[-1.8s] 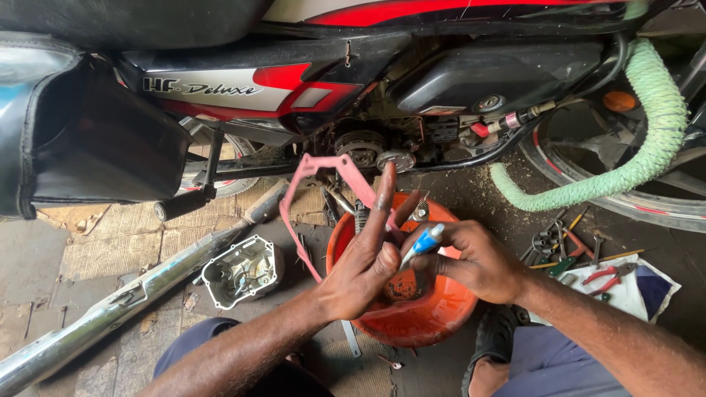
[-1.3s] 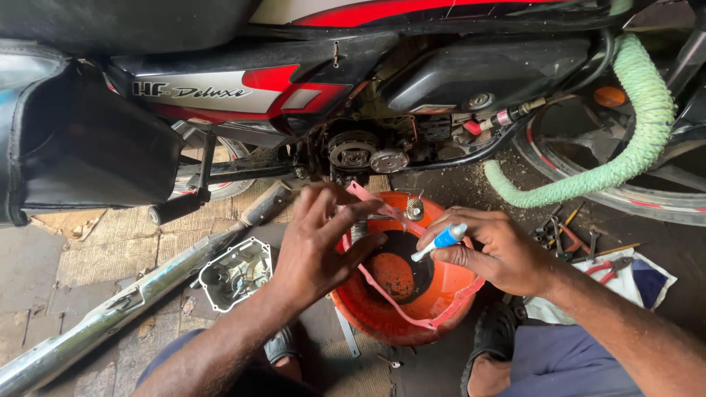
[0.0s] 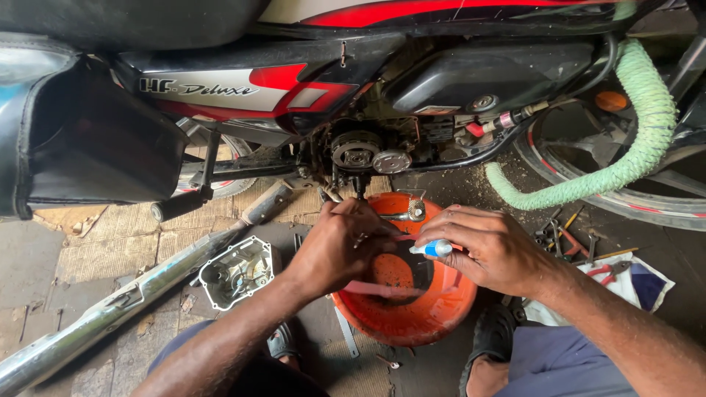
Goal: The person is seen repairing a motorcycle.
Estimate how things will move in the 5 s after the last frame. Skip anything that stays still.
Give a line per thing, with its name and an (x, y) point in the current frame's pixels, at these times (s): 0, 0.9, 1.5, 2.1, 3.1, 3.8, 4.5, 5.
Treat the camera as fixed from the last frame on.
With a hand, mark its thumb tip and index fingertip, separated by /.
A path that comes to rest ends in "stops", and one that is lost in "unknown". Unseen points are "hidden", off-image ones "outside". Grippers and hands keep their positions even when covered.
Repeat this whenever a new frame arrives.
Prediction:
pink engine cover gasket: (386, 265) (418, 274) (411, 279) (408, 286) (408, 261) (409, 254) (395, 253) (370, 262)
blue and white sealant tube: (434, 249) (425, 236) (413, 231) (412, 230) (348, 203) hidden hidden hidden
left hand: (389, 250)/(394, 239) (408, 250)/(408, 211) (416, 250)/(411, 225) (412, 242)/(414, 222) (357, 204)/(356, 188) (374, 236)/(375, 224) (385, 244)/(384, 233) (392, 248)/(383, 235)
right hand: (435, 255)/(424, 242) (425, 253)/(428, 242) (425, 258)/(424, 247) (417, 252)/(414, 245) (436, 244)/(422, 231) (446, 245)/(425, 237) (413, 242)/(416, 238) (407, 256)/(410, 241)

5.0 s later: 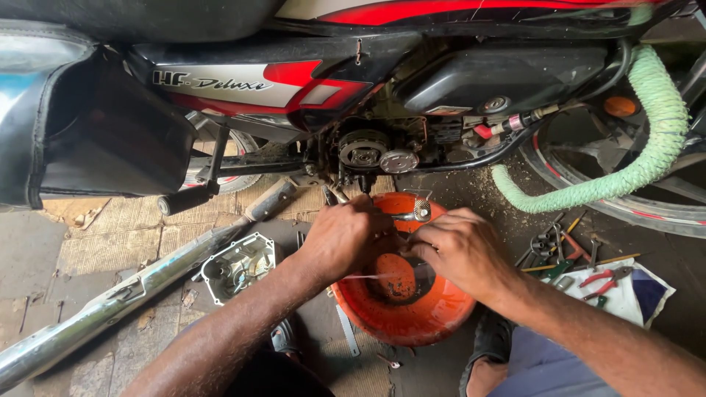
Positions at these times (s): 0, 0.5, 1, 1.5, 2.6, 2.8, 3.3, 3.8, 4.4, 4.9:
pink engine cover gasket: (375, 260) (387, 242) (396, 242) (389, 231) (412, 248) (413, 247) (417, 243) (405, 247) (396, 244) (392, 249)
blue and white sealant tube: hidden hidden hidden hidden (358, 192) (358, 192) (348, 194) (304, 240) (293, 274) (302, 287)
left hand: (398, 246)/(389, 233) (395, 248)/(386, 237) (390, 244)/(381, 233) (401, 245)/(391, 233) (358, 212)/(366, 169) (355, 213)/(368, 174) (344, 213)/(352, 193) (309, 245)/(313, 230) (293, 273)/(299, 263) (307, 248)/(293, 238)
right hand: (412, 254)/(415, 240) (416, 257)/(413, 230) (415, 256)/(410, 224) (420, 260)/(413, 214) (430, 232)/(429, 234) (431, 231)/(430, 234) (435, 227)/(434, 228) (431, 226)/(429, 230) (415, 240)/(410, 232) (417, 225)/(418, 237)

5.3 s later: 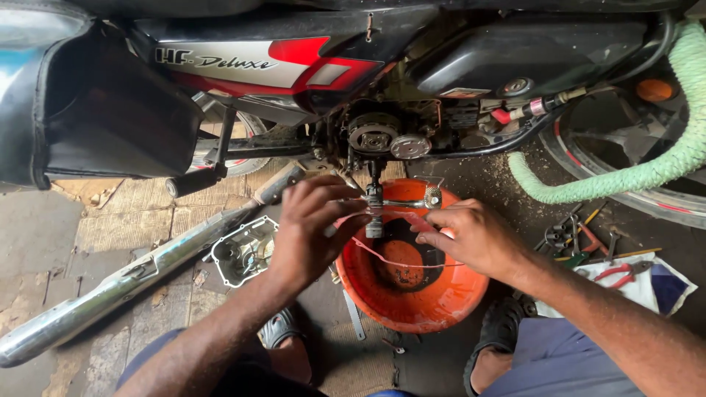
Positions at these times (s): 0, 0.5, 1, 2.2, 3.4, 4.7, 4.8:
pink engine cover gasket: (403, 237) (408, 247) (383, 245) (401, 254) (399, 246) (401, 237) (398, 241)
left hand: (363, 223)/(362, 205) (393, 233)/(389, 221) (377, 209)/(377, 204) (387, 227)/(392, 217) (396, 223)/(401, 214) (400, 226)/(396, 226) (402, 231)/(397, 229)
right hand: (420, 241)/(422, 228) (412, 244)/(409, 212) (423, 237)/(411, 203) (419, 232)/(413, 220) (421, 225)/(415, 216) (415, 250)/(413, 222) (413, 246)/(416, 229)

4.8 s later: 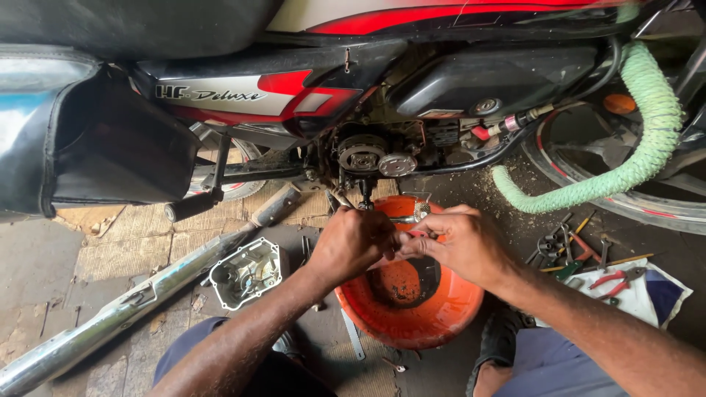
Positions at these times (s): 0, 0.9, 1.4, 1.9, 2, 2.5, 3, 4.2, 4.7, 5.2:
pink engine cover gasket: (392, 248) (398, 259) (408, 267) (394, 265) (397, 261) (406, 268) (395, 262) (386, 259) (392, 239) (389, 238)
left hand: (395, 238)/(390, 237) (387, 242)/(393, 231) (394, 252)/(398, 243) (393, 249)/(398, 239) (388, 240)/(394, 233) (397, 237)/(393, 234) (403, 233)/(401, 230) (397, 234)/(395, 230) (403, 237)/(386, 241) (388, 235)/(378, 233)
right hand: (406, 251)/(408, 235) (419, 242)/(408, 233) (419, 253)/(429, 246) (418, 249)/(424, 250) (425, 243)/(417, 239) (422, 247)/(424, 240) (418, 245)/(419, 239) (409, 241)/(411, 233) (407, 250)/(411, 235) (414, 247)/(409, 203)

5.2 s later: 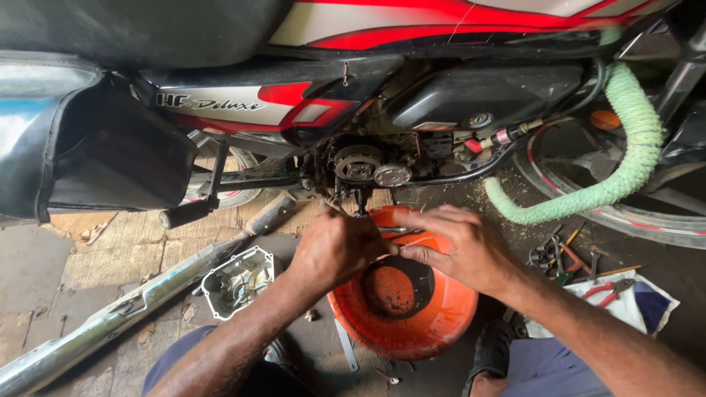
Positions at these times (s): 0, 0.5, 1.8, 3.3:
pink engine cover gasket: (386, 245) (384, 255) (388, 257) (391, 258)
left hand: (385, 242)/(374, 240) (373, 231)/(373, 226) (377, 231)/(373, 229) (390, 260)/(391, 257)
right hand: (410, 254)/(405, 210) (418, 248)/(403, 225) (415, 246)/(402, 233) (411, 258)/(409, 224)

